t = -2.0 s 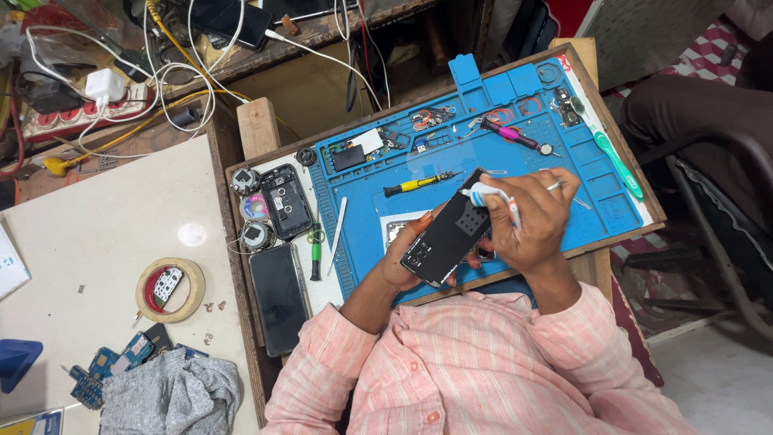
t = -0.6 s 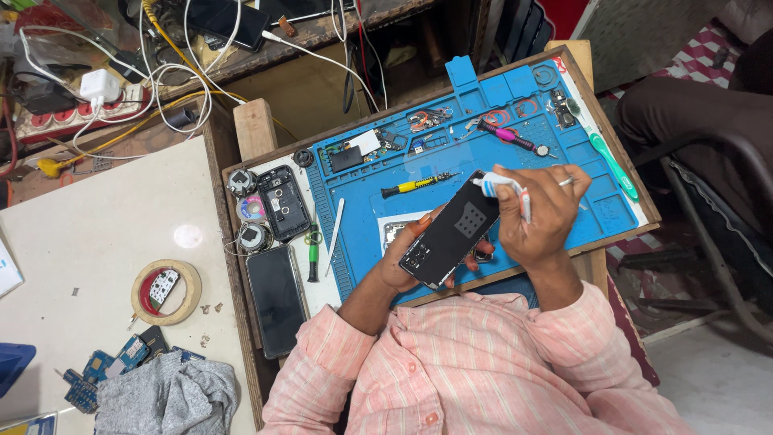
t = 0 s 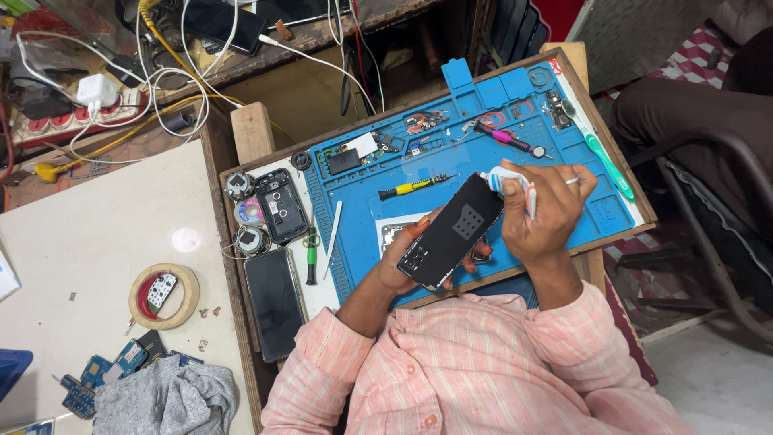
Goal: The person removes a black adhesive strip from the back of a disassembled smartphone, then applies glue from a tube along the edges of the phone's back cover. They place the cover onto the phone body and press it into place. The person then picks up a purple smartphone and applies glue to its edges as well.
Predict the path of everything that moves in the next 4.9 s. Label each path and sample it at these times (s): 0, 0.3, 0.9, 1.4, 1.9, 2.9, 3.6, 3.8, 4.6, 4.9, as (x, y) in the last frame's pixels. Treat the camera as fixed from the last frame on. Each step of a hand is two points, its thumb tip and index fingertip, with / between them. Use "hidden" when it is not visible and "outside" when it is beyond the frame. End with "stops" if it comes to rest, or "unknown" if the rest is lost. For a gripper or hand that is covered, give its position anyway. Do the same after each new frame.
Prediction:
white glue tube with blue and orange stripes: (512, 184) (526, 182) (554, 174) (478, 211) (443, 230) (447, 225) (559, 131) (563, 59) (397, 116) (265, 280)
purple phone back cover with black inner side: (451, 233) (452, 233) (435, 245) (434, 236) (439, 243) (439, 242) (434, 231) (429, 225) (462, 183) (456, 165)
phone in brown leather flip case: hidden hidden hidden hidden hidden hidden hidden outside (306, 145) (197, 340)
left hand: (425, 212)/(475, 207) (425, 212)/(477, 209) (381, 197)/(452, 183) (371, 207)/(437, 181) (397, 210)/(450, 186) (399, 212)/(451, 186) (377, 208)/(434, 174) (371, 202)/(428, 168) (407, 150)/(456, 131) (399, 132)/(445, 106)
right hand: (503, 175)/(504, 164) (513, 174)/(514, 162) (547, 164)/(529, 161) (463, 210)/(467, 191) (432, 231)/(433, 211) (435, 224)/(435, 207) (545, 126)/(548, 100) (566, 50)/(548, 49) (398, 110)/(383, 130) (260, 281)/(259, 290)

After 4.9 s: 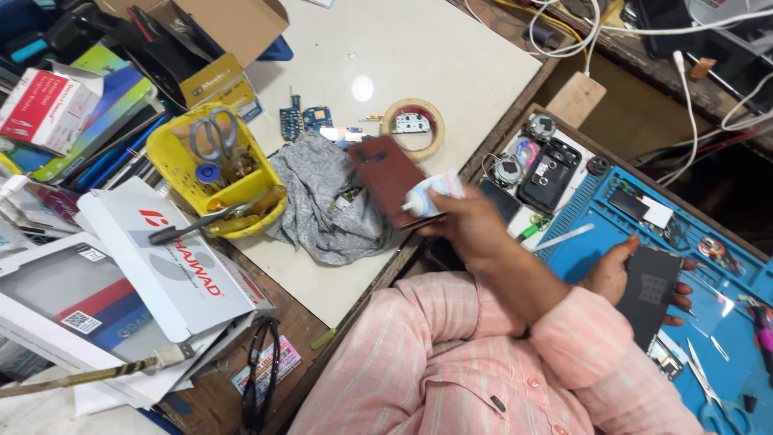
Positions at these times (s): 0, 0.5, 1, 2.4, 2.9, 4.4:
white glue tube with blue and orange stripes: (434, 195) (407, 255) (689, 337) (643, 327) (647, 324) (655, 326)
purple phone back cover with black inner side: (646, 298) (635, 301) (605, 316) (594, 318) stops
phone in brown leather flip case: (393, 181) (343, 205) stops
left hand: (637, 226)/(710, 256) (620, 230)/(690, 266) (588, 246)/(661, 281) (587, 258)/(659, 293) (582, 257)/(653, 290) (578, 257)/(647, 287)
right hand: (434, 192)/(418, 193) (399, 255)/(383, 250) (683, 326)/(688, 314) (641, 315)/(652, 309) (645, 312)/(653, 306) (656, 316)/(663, 310)

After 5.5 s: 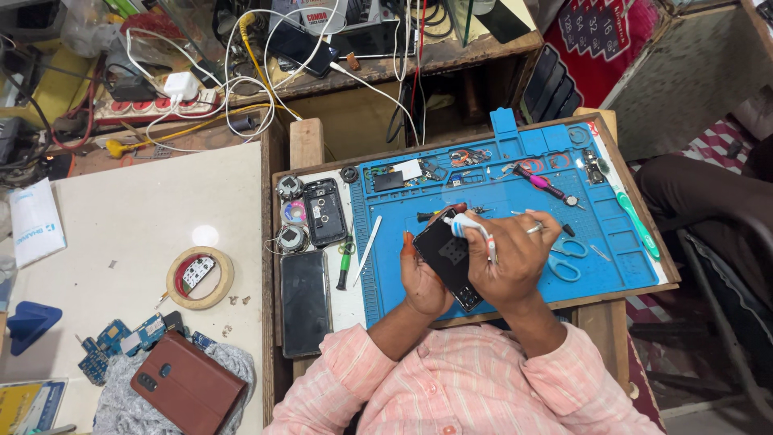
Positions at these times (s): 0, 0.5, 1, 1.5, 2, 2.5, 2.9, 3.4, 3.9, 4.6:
white glue tube with blue and orange stripes: (473, 230) (478, 223) (484, 222) (558, 197) (579, 190) (566, 205) (533, 242) (535, 231) (595, 191) (609, 216)
purple phone back cover with black inner side: (451, 260) (451, 258) (453, 261) (457, 257) (444, 245) (426, 232) (416, 228) (415, 227) (404, 229) (392, 225)
left hand: (402, 230)/(458, 207) (403, 230)/(457, 208) (404, 230)/(460, 208) (398, 220)/(462, 200) (379, 210)/(445, 188) (360, 205)/(416, 177) (347, 204)/(405, 174) (346, 202)/(404, 171) (335, 204)/(394, 171) (325, 205)/(386, 171)
right hand: (467, 224)/(471, 215) (472, 219)/(476, 210) (480, 219)/(486, 211) (564, 189)/(547, 190) (586, 189)/(569, 179) (555, 199)/(549, 188) (523, 228)/(519, 225) (526, 225)/(521, 219) (591, 183)/(581, 181) (606, 210)/(629, 207)

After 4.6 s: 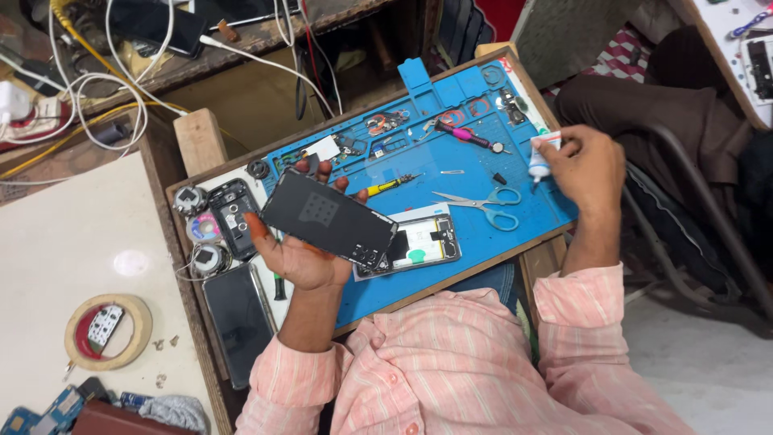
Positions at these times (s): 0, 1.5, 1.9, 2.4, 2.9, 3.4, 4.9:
purple phone back cover with black inner side: (327, 219) (436, 192) (528, 164) (487, 162) (432, 220) (427, 233) (427, 231)
left hand: (244, 216)/(305, 161) (370, 238)/(374, 176) (393, 202)/(356, 152) (359, 176)/(361, 152) (370, 194)/(363, 175) (381, 221)/(367, 201) (384, 236)/(376, 203)
right hand: (540, 147)/(560, 139) (412, 232)/(407, 159) (456, 216)/(491, 139) (484, 227)/(475, 165) (463, 256)/(437, 195) (460, 261)/(428, 208) (460, 260)/(427, 207)

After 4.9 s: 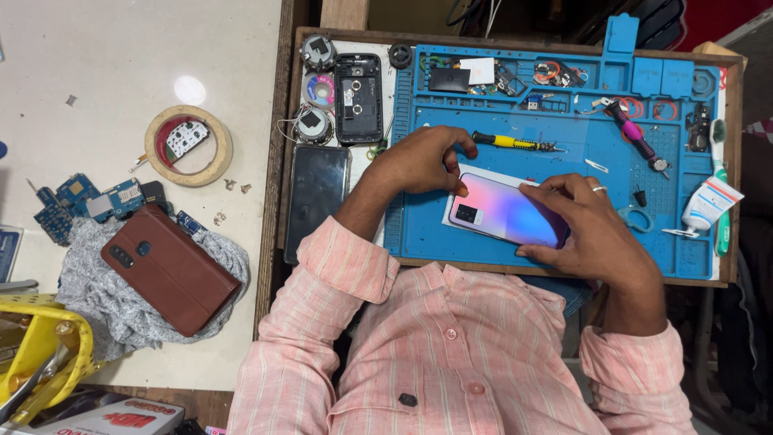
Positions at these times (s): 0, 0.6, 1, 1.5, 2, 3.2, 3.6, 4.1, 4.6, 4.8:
purple phone back cover with black inner side: (507, 211) (529, 196) (545, 165) (519, 185) (523, 228) (504, 233) (503, 233) (497, 231) (500, 210) (493, 188)
smartphone body: (506, 215) (524, 201) (543, 170) (523, 188) (536, 230) (533, 236) (534, 238) (526, 237) (522, 213) (511, 190)
left hand: (462, 195)/(470, 158) (492, 158)/(489, 107) (548, 197)/(539, 140) (517, 174)/(532, 150) (530, 222)/(543, 168) (512, 222)/(537, 188) (508, 221)/(538, 194) (502, 216)/(533, 196) (495, 194)/(524, 177) (483, 173)/(513, 156)
right hand: (523, 256)/(522, 189) (526, 236)/(545, 180) (537, 209)/(566, 163) (534, 202)/(570, 160) (543, 192)/(550, 166) (543, 191)/(541, 185) (540, 193)/(539, 186) (538, 188)/(538, 182) (542, 200)/(563, 161) (489, 242)/(515, 194)

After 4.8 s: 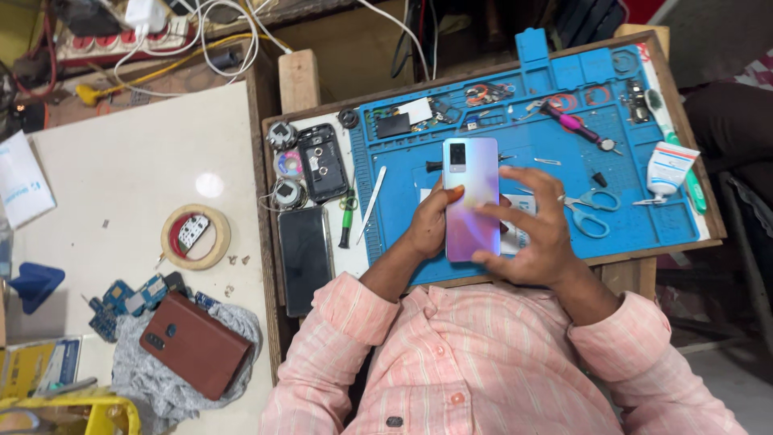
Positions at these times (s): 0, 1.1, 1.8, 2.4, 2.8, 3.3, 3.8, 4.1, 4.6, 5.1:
purple phone back cover with black inner side: (472, 199) (452, 185) (431, 196) (426, 183) (443, 194) (433, 192) (433, 193) (432, 194) (434, 196) (438, 196)
smartphone body: (472, 199) (452, 185) (431, 196) (426, 183) (443, 194) (433, 192) (433, 193) (432, 194) (434, 196) (438, 196)
left hand: (458, 189)/(483, 166) (458, 188)/(475, 168) (438, 197)/(443, 169) (444, 180)/(445, 169) (460, 195)/(462, 181) (452, 191)/(453, 178) (454, 197)/(453, 184) (452, 197)/(451, 185) (455, 201)/(454, 189) (458, 199)/(458, 183)
right hand: (473, 251)/(483, 202) (444, 273)/(445, 227) (431, 289)/(433, 242) (536, 196)/(542, 179) (486, 245)/(491, 206) (477, 249)/(485, 213) (663, 184)/(681, 180) (645, 201)/(658, 186) (670, 172)/(679, 162) (646, 126)/(648, 115)

